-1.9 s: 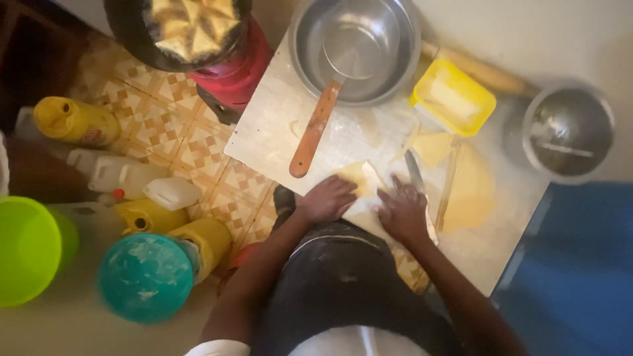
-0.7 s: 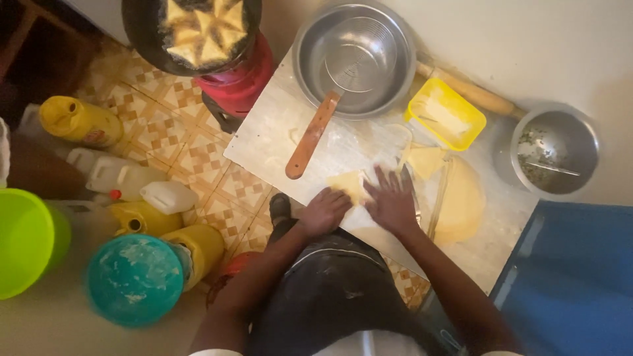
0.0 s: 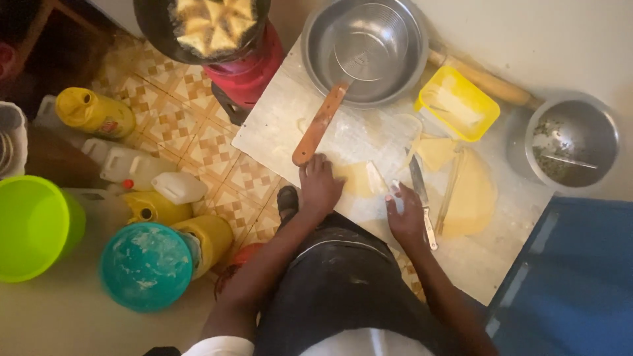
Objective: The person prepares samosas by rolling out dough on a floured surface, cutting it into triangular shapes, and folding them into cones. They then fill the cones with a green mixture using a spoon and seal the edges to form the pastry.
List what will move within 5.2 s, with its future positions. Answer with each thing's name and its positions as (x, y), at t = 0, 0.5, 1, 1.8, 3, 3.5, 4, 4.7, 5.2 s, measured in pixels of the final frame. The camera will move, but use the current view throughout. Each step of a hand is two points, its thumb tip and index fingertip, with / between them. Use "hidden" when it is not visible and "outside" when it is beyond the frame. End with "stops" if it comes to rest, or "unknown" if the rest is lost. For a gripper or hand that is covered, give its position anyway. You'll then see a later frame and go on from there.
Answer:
folded dough wrapper: (358, 179) (376, 176) (376, 178) (373, 186) (452, 154) (440, 157) stops
folded dough wrapper: hidden hidden hidden hidden hidden (477, 198) (481, 195) (498, 203) (507, 200)
left hand: (342, 180)/(329, 164) (370, 188)/(366, 191) (368, 186)/(377, 171) (370, 182)/(378, 171) (436, 157)/(447, 155) (439, 185)/(449, 180) (462, 193)/(471, 178) (482, 178)/(478, 172) (504, 189)/(494, 184)
right hand: (388, 199)/(397, 185) (373, 185)/(392, 176) (386, 189)/(395, 177) (376, 199)/(391, 179) (461, 175)/(468, 165) (493, 187)/(518, 179) (493, 193)/(508, 192) (529, 204)/(552, 198) (516, 198)/(539, 191)

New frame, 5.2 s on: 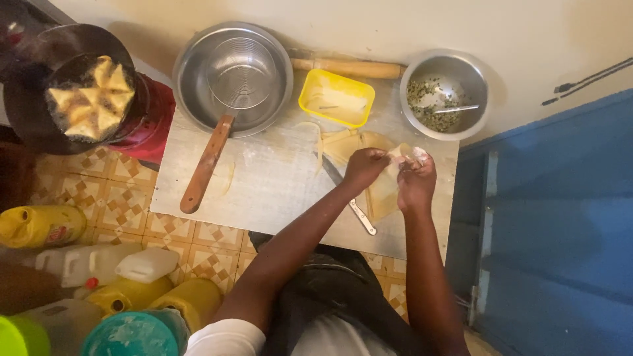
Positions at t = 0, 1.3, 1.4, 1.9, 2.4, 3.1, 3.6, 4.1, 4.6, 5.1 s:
folded dough wrapper: (394, 166) (300, 189) (285, 187) (273, 214) (263, 200) (257, 201) (257, 202) (248, 207) stops
left hand: (393, 156)/(389, 154) (284, 190)/(287, 180) (299, 211)/(302, 190) (254, 226)/(255, 214) (243, 207)/(237, 197) (267, 226)/(268, 218) (268, 228)/(267, 218) (260, 230)/(261, 219) stops
right hand: (399, 162)/(416, 148) (333, 175)/(330, 166) (294, 181)/(305, 162) (277, 210)/(298, 178) (285, 183)/(299, 159) (277, 218)/(275, 205) (292, 102)/(317, 103) (262, 90)/(293, 88) (272, 91)/(316, 94) (293, 79)/(312, 96)

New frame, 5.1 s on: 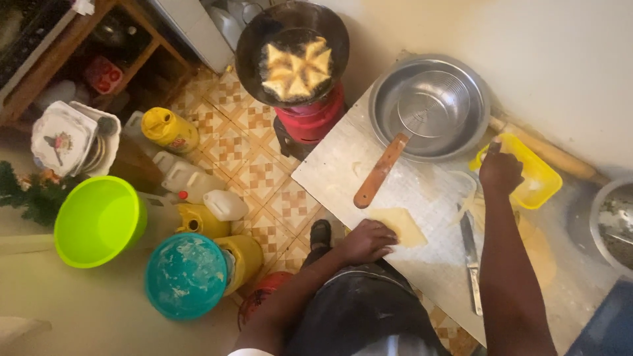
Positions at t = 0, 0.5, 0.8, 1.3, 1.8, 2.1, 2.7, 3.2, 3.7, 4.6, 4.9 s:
right hand: (498, 138)/(500, 159) (527, 157)/(511, 160) (419, 227)/(419, 231) (400, 241)/(405, 224) (404, 236)/(405, 216) (416, 258)/(414, 239) (414, 263)/(409, 240) (428, 233)/(422, 215) (430, 244)/(419, 231) (411, 261)/(413, 240) (406, 258)/(406, 240)

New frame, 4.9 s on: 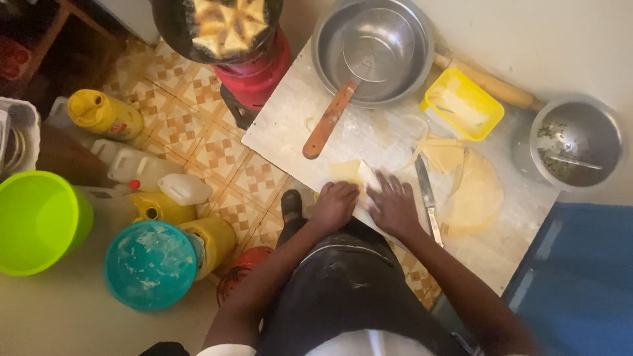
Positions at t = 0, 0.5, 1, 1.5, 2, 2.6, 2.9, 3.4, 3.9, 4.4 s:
folded dough wrapper: (352, 175) (356, 179) (376, 172) (374, 178) (370, 179) (375, 189) (413, 186) (454, 163) stops
left hand: (357, 201)/(357, 194) (342, 179)/(327, 164) (370, 185)/(367, 186) (365, 180)/(371, 169) (365, 178)/(370, 170) (374, 186)/(375, 182) (405, 184)/(409, 171) (417, 191)/(417, 178) (388, 203)/(391, 192) (376, 210)/(384, 196)
right hand: (368, 208)/(366, 190) (386, 207)/(393, 193) (376, 175)/(391, 164) (389, 181)/(396, 169) (368, 192)/(377, 175) (378, 193)/(384, 167) (413, 194)/(427, 161) (488, 205)/(511, 196) (515, 139)/(526, 133) (486, 130)/(492, 121)

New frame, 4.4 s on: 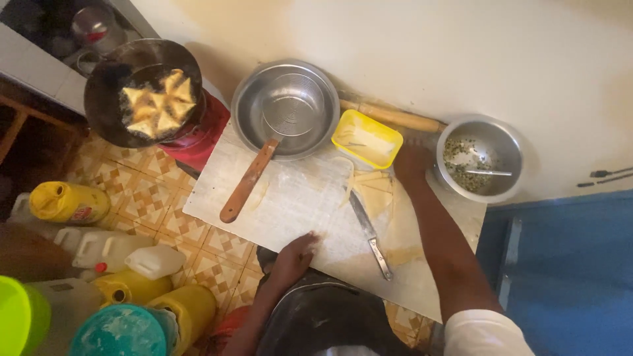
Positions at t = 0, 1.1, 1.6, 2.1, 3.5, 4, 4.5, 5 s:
folded dough wrapper: (374, 193) (374, 193) (386, 191) (362, 191) (272, 248) (260, 246) stops
steel bowl of green filling: (480, 158) (480, 158) (480, 158) (480, 158) (482, 198) (321, 226) stops
metal spoon: (488, 172) (488, 172) (488, 172) (488, 172) (488, 172) (488, 172) (325, 221) (321, 230)
left hand: (310, 253)/(317, 239) (357, 206)/(355, 191) (372, 189)/(375, 187) (348, 186)/(348, 182) (257, 232)/(264, 232) (251, 224)/(262, 224) stops
right hand: (403, 156)/(407, 147) (483, 204)/(495, 197) (406, 205)/(415, 191) (372, 203)/(398, 182) (501, 214)/(511, 218) (342, 242)/(371, 227) (323, 216)/(319, 214) (322, 254)/(323, 254)

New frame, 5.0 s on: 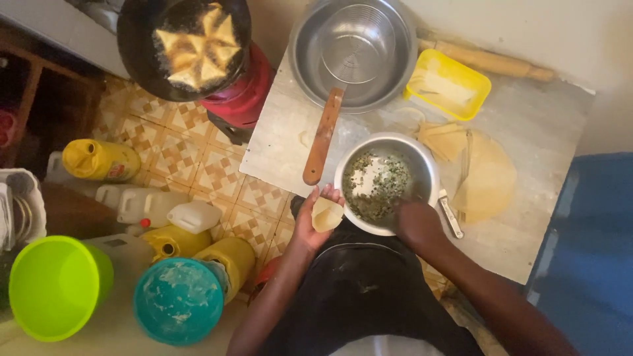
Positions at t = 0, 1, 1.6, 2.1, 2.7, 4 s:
folded dough wrapper: (326, 214) (331, 210) (334, 196) (326, 210) (330, 210) (341, 196)
metal spoon: (388, 192) (393, 215) (366, 201) (380, 209) (393, 218) (387, 218)
left hand: (317, 188)/(329, 186) (320, 185)/(331, 183) (321, 174)/(326, 179) (311, 191)/(319, 192) (313, 190)/(324, 195) (326, 173)/(338, 178)
right hand: (398, 218)/(397, 218) (404, 225)/(398, 220) (388, 223)/(381, 208) (403, 218)/(406, 208) (409, 222)/(401, 217) (391, 225)/(388, 215)

